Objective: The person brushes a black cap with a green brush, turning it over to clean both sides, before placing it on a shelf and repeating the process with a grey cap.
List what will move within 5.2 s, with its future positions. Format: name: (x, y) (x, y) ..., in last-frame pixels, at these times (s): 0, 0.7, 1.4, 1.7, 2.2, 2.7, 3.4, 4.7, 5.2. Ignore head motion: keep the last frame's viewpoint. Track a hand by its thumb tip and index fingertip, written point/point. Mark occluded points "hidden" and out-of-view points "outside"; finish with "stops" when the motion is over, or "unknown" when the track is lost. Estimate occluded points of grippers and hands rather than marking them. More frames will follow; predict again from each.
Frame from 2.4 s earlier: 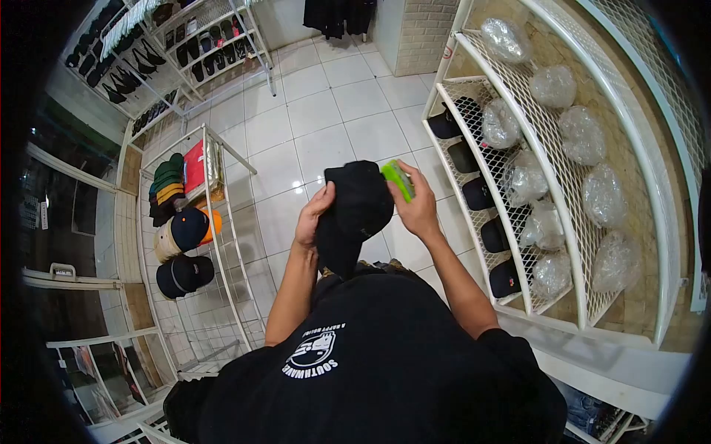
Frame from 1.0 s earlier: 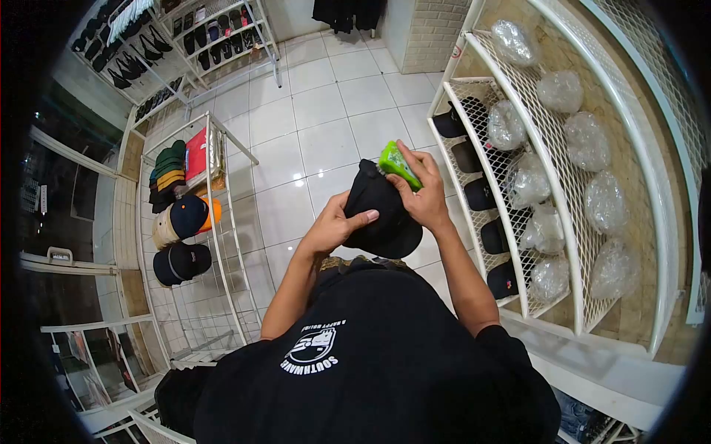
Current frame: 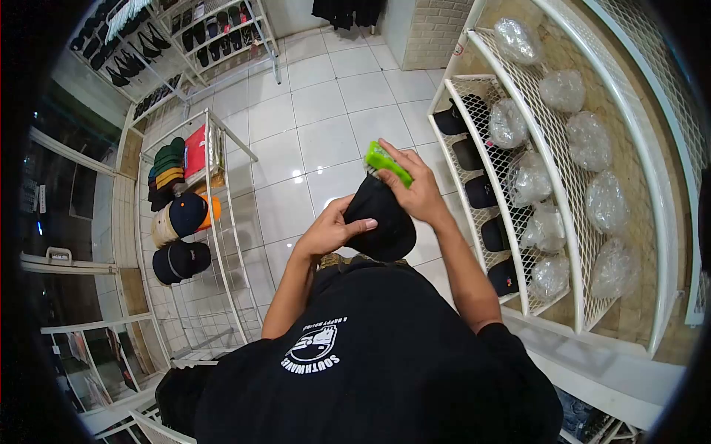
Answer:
black baseball cap: (380, 220) (380, 206) (374, 216) (372, 209) (372, 210) (385, 197) (387, 190) (358, 170) (297, 151)
green brush: (388, 164) (410, 164) (388, 180) (384, 171) (386, 171) (409, 155) (425, 172) (418, 166) (354, 127)
left hand: (376, 223)/(380, 200) (375, 218)/(375, 187) (387, 224)/(388, 199) (382, 223)/(381, 200) (383, 218)/(382, 198) (385, 217)/(384, 196) (385, 211)/(383, 186) (357, 197)/(355, 185) (300, 214)/(299, 171)
right hand: (382, 173)/(384, 141) (402, 165)/(409, 139) (378, 196)/(384, 154) (373, 191)/(374, 153) (380, 185)/(383, 146) (402, 158)/(409, 132) (421, 168)/(425, 145) (420, 155)/(418, 145) (331, 137)/(343, 122)

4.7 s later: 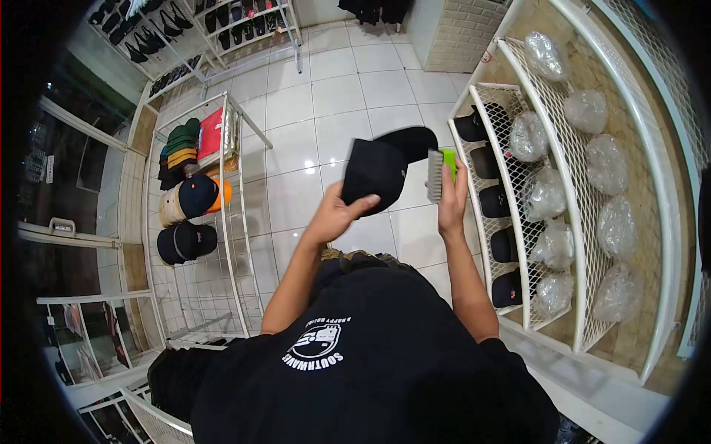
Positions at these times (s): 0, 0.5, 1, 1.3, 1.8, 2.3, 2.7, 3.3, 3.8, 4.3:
black baseball cap: (381, 171) (318, 144) (252, 155) (248, 157) (280, 149) (286, 151) (262, 157) (259, 151) stops
green brush: (441, 173) (380, 126) (290, 120) (245, 121) (227, 142) (240, 131) (279, 127) (258, 130) (238, 146) (265, 130)
left hand: (377, 198)/(376, 185) (317, 210)/(320, 166) (234, 165)/(239, 154) (239, 164)/(246, 156) (242, 169)/(248, 156) (245, 163)/(251, 151) (243, 153)/(249, 151) (241, 149)/(244, 153) (239, 149)/(240, 160) (240, 154)/(241, 160)
right hand: (444, 162)/(443, 152) (355, 134)/(369, 120) (272, 135)/(288, 105) (243, 127)/(256, 97) (225, 147)/(233, 118) (237, 137)/(250, 109) (275, 123)/(294, 102) (253, 136)/(269, 105) (237, 154)/(242, 121) (259, 133)/(276, 106)

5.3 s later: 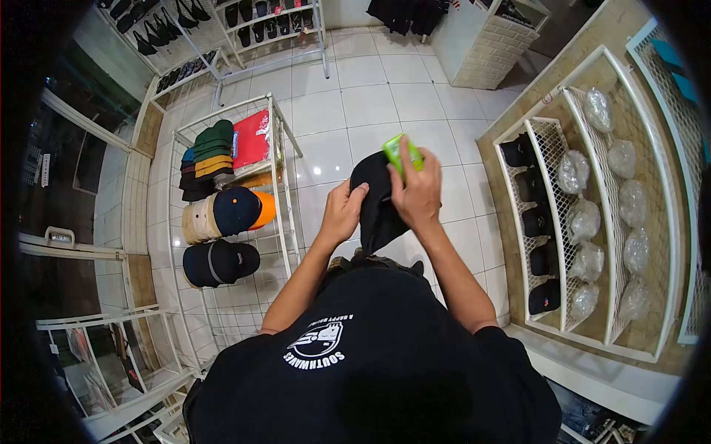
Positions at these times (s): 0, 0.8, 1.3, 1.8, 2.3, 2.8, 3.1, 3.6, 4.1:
green brush: (401, 153) (418, 156) (406, 159) (388, 180) (406, 168) (418, 157) (405, 160) (414, 159) (403, 167)
left hand: (363, 180)/(367, 191) (361, 175)/(366, 186) (358, 173)/(362, 184) (355, 174)/(360, 185) (366, 176)/(371, 175) (375, 190)/(380, 189) (371, 185)/(377, 185) (371, 188)/(376, 190) (368, 186)/(373, 184)
right hand: (388, 168)/(400, 136) (406, 162)/(425, 135) (397, 169)/(410, 140) (381, 191)/(393, 161) (395, 182)/(408, 155) (405, 168)/(416, 140) (397, 174)/(406, 145) (404, 168)/(416, 140) (398, 181)/(402, 152)

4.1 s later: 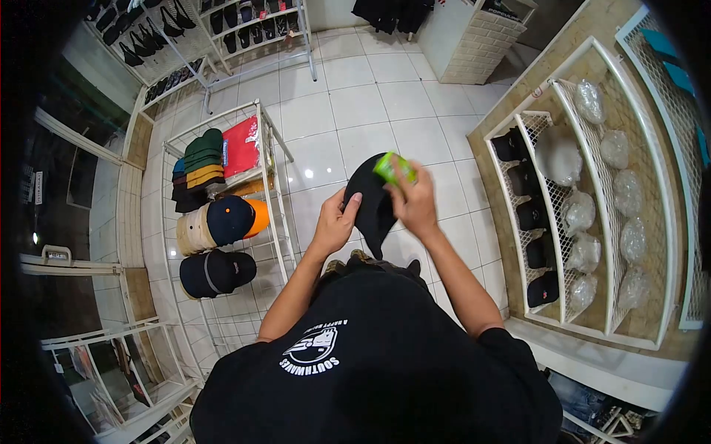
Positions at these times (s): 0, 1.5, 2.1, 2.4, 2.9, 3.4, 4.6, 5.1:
black baseball cap: (373, 200) (390, 224) (387, 229) (389, 225) (390, 224) (387, 218) (384, 191) (394, 213)
green brush: (394, 170) (389, 169) (387, 182) (397, 176) (397, 172) (398, 168) (408, 163) (405, 177)
left hand: (360, 191)/(365, 189) (371, 187)/(365, 191) (368, 193)/(363, 195) (372, 195)/(365, 198) (372, 199)/(368, 197) (365, 195)/(362, 191) (367, 191)/(357, 183) (368, 219)/(376, 192)
right hand: (390, 184)/(393, 155) (386, 178)/(405, 144) (376, 188)/(404, 163) (385, 180)/(415, 158) (383, 176)/(418, 161) (385, 171)/(419, 157) (396, 166)/(418, 158) (398, 190)/(416, 162)

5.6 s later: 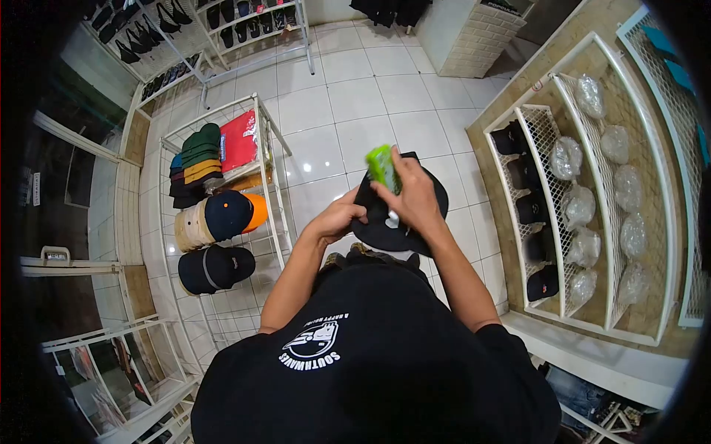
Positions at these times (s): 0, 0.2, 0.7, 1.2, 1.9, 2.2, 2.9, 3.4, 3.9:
black baseball cap: (389, 213) (411, 187) (408, 179) (393, 212) (393, 208) (391, 210) (389, 199) (381, 184) (385, 209)
green brush: (382, 169) (366, 177) (371, 175) (397, 157) (402, 163) (398, 169) (411, 158) (439, 167) (403, 174)
left hand: (364, 215)/(377, 186) (363, 209)/(371, 173) (365, 213)/(372, 162) (369, 215)/(384, 171) (366, 215)/(383, 180) (367, 214)/(382, 175) (359, 211)/(375, 174) (346, 202)/(349, 166) (364, 191)/(367, 180)
right hand: (374, 183)/(395, 143) (366, 190)/(382, 149) (366, 187)/(381, 149) (384, 165)/(411, 139) (388, 166)/(418, 146) (384, 173)/(412, 151) (398, 159)/(428, 144) (443, 160)/(437, 153) (404, 181)/(397, 164)

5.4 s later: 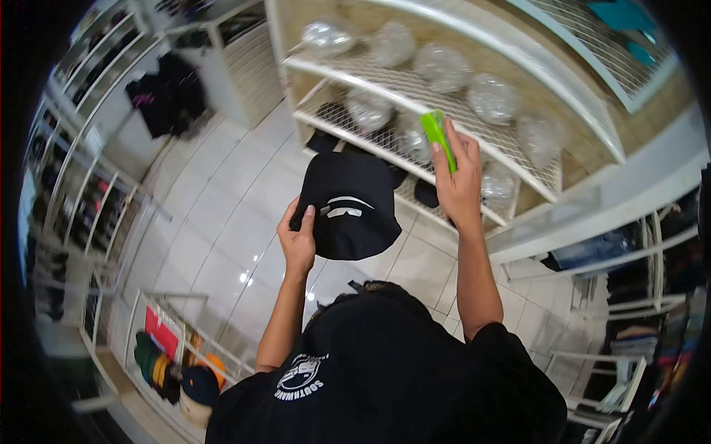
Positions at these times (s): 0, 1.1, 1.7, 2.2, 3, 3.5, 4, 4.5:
black baseball cap: (349, 205) (460, 171) (427, 241) (455, 246) (472, 225) (473, 205) stops
green brush: (438, 140) (532, 46) hidden hidden hidden hidden hidden hidden
left hand: (311, 204)/(310, 192) (424, 159)/(424, 153) (408, 227)/(400, 225) (421, 255)/(444, 245) (450, 233)/(451, 218) (458, 239)/(460, 225) stops
right hand: (436, 145)/(448, 116) (483, 176)/(496, 168) (437, 266)/(445, 272) (456, 279)/(465, 264) (473, 247)/(477, 239) (477, 220)/(479, 214) stops

